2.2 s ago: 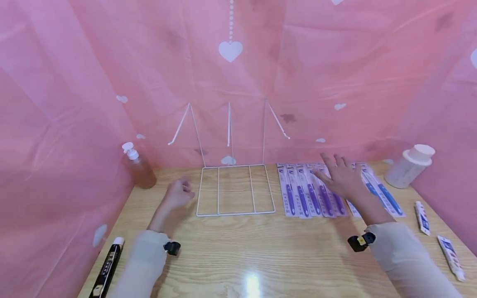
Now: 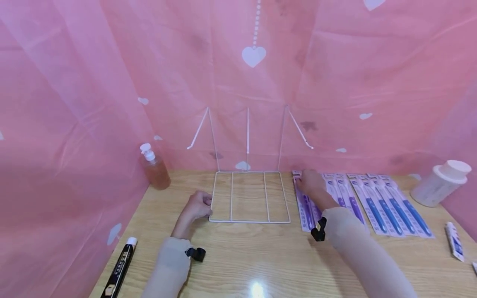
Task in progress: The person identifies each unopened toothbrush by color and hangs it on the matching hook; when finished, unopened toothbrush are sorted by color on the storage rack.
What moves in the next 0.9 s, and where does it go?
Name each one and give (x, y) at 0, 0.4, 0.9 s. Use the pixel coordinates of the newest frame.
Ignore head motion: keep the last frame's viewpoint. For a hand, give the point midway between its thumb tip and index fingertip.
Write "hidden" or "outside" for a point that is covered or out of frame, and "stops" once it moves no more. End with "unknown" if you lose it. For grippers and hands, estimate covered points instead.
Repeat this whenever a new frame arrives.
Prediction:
purple toothbrush in packaging: (306, 204) (303, 199) (290, 196)
right hand: (310, 181) (309, 175) (296, 180)

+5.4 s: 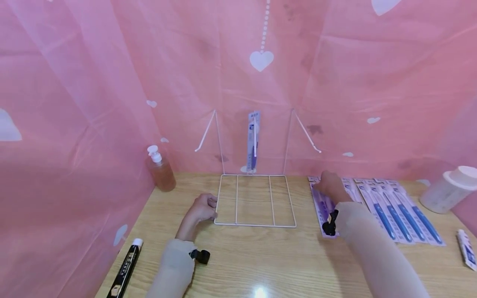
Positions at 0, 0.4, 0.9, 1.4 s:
purple toothbrush in packaging: (321, 208) (321, 207) (311, 201) (296, 192)
right hand: (326, 187) (325, 186) (315, 178) (299, 173)

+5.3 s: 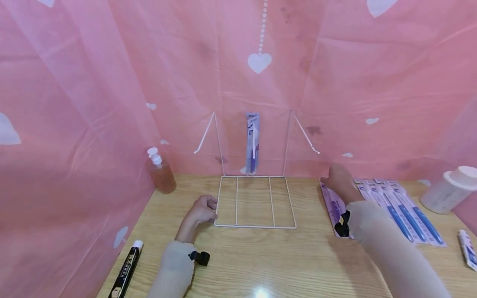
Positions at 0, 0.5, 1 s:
right hand: (333, 179) (337, 188) (333, 183)

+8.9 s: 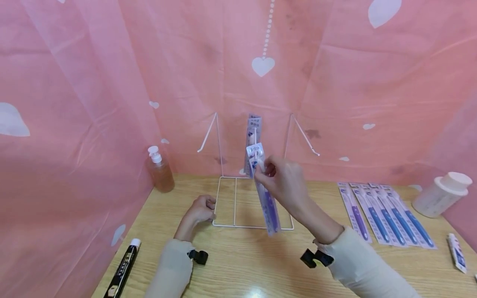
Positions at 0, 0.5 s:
purple toothbrush in packaging: (263, 190) (253, 165)
right hand: (269, 170) (264, 149)

